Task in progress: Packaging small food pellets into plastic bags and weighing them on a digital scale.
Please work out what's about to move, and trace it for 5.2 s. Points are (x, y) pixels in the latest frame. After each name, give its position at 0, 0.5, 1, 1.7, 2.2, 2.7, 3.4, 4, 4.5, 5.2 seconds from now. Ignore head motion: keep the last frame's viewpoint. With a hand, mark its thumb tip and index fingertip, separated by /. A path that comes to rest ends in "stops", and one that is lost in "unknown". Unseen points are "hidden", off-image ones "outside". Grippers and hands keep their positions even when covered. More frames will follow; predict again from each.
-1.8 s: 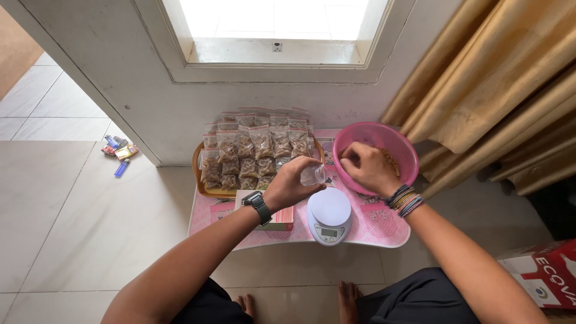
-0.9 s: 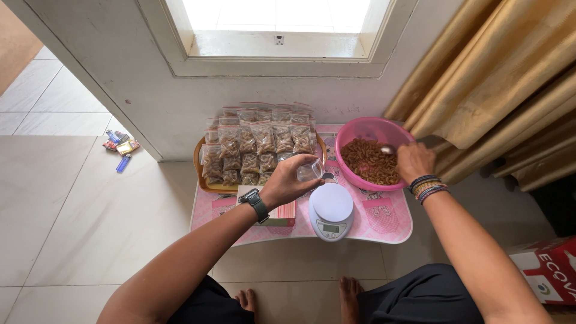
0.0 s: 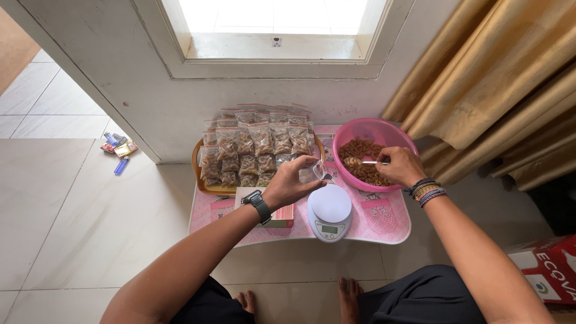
metal spoon: (367, 162) (370, 157) (348, 163) (382, 151) (371, 172) (372, 164) (334, 162) (399, 166) (374, 170) (373, 160)
right hand: (379, 166)/(379, 164) (382, 159)/(385, 159) (359, 164)/(361, 162) (394, 154)/(398, 153) (381, 171)/(382, 173) (387, 165)/(389, 166) (346, 160)/(352, 162) (407, 166)/(410, 164) (387, 169)/(389, 170) (388, 160)/(391, 162)

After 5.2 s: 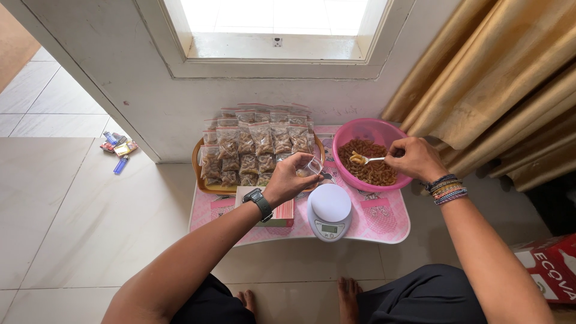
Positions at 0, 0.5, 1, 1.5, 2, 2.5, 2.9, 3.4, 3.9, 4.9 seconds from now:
metal spoon: (373, 159) (352, 164) (347, 170) (358, 148) (369, 173) (373, 165) (374, 162) (352, 165) (338, 170) (373, 161)
left hand: (321, 180)/(315, 158) (325, 186)/(318, 161) (325, 193)/(323, 166) (323, 182)/(316, 161) (323, 184)/(317, 161) (322, 183)/(316, 161) (323, 184)/(316, 162) (325, 188)/(318, 164) (326, 191)/(320, 168) (316, 160)/(309, 147)
right hand: (388, 160)/(391, 162) (367, 162)/(369, 163) (358, 169)/(363, 169) (374, 151)/(378, 151) (378, 172)/(377, 173) (386, 165)/(388, 167) (389, 161)/(391, 164) (367, 165)/(369, 165) (349, 168)/(353, 168) (387, 163)/(385, 162)

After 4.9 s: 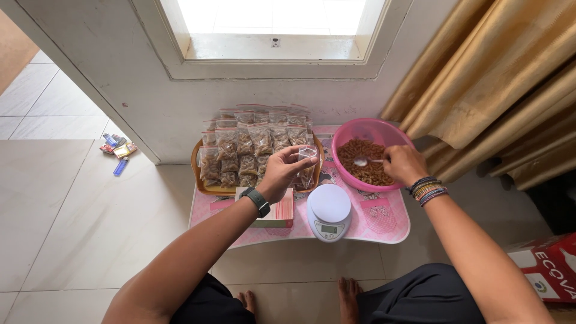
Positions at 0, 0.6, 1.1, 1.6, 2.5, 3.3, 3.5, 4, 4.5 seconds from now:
metal spoon: (373, 161) (370, 165) (363, 156) (340, 166) (353, 140) (347, 145) (340, 154) (339, 160) (341, 162)
small clear zip bag: (307, 160) (309, 164) (310, 166) (317, 173) (315, 163) stops
left hand: (315, 160)/(308, 147) (319, 168)/(312, 151) (323, 174)/(316, 153) (328, 184)/(322, 161) (320, 174)/(322, 158) (320, 174)/(322, 163) (320, 177)/(321, 168) (319, 173)/(320, 173) (318, 173)/(322, 175)
right hand: (386, 163)/(384, 162) (382, 167)/(384, 167) (376, 157)/(380, 157) (350, 165)/(356, 165) (371, 147)/(370, 144) (365, 150)/(364, 148) (354, 157)/(354, 154) (352, 162)/(355, 161) (352, 164)/(356, 163)

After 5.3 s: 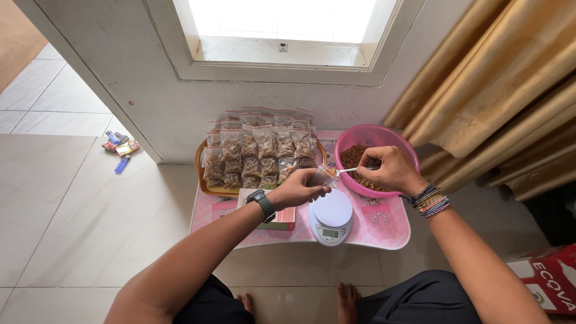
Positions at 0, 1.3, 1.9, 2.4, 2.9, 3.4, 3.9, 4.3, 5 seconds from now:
metal spoon: (348, 170) (366, 171) (378, 176) (388, 180) (388, 180) (388, 180) (369, 171) stops
small clear zip bag: (324, 177) (321, 168) (328, 175) (336, 202) stops
left hand: (326, 190)/(326, 187) (327, 184)/(328, 173) (329, 195)/(334, 177) (307, 186)/(319, 165) (304, 186)/(315, 166) (299, 188)/(312, 171) (283, 197)/(291, 189) (278, 195)/(283, 189) (280, 193)/(282, 189)
right hand: (360, 172)/(363, 171) (358, 169)/(358, 162) (337, 177)/(335, 168) (343, 192)/(338, 188) (339, 192)/(336, 187) (343, 192)/(335, 182) (366, 164)/(360, 160) (379, 175)/(378, 173) (379, 179)/(379, 177)

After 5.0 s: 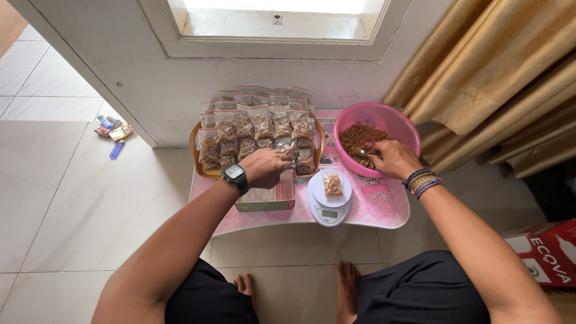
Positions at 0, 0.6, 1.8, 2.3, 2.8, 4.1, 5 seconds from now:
metal spoon: (369, 154) (368, 152) (385, 156) stops
small clear zip bag: (333, 184) (333, 184) (330, 182) (317, 156) (319, 157) (321, 164) (321, 167)
left hand: (277, 175)/(279, 171) (277, 181)/(280, 172) (289, 177)/(294, 168) (326, 169)/(330, 148) (325, 156)/(327, 161) (327, 166)/(330, 171) (330, 173)/(332, 175)
right hand: (377, 158)/(377, 157) (366, 149)/(363, 144) (339, 163)/(335, 160) (333, 150)/(324, 144) (333, 151)/(329, 140) (325, 163)/(326, 161) (321, 157)/(323, 157)

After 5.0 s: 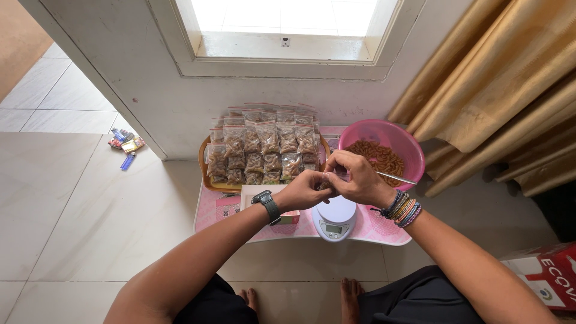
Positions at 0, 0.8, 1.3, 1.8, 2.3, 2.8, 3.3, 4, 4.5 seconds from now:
small clear zip bag: (328, 184) (263, 110) (234, 107) (238, 108) hidden hidden hidden hidden hidden
small clear zip bag: hidden hidden hidden hidden hidden hidden (279, 206) (288, 180) (319, 171)
left hand: (337, 191)/(338, 193) (266, 119)/(261, 110) (232, 110)/(222, 106) (253, 110)/(242, 107) (275, 140)/(268, 142) (275, 217)/(275, 204) (272, 203)/(272, 200) (278, 181)/(273, 183) (316, 162)/(309, 161)
right hand: (327, 175)/(329, 175) (355, 154)/(356, 136) (375, 148)/(375, 131) (383, 150)/(384, 134) (385, 156)/(387, 140) (386, 158)/(390, 141) (386, 158)/(390, 140) (381, 155)/(383, 140) (333, 167)/(328, 165)

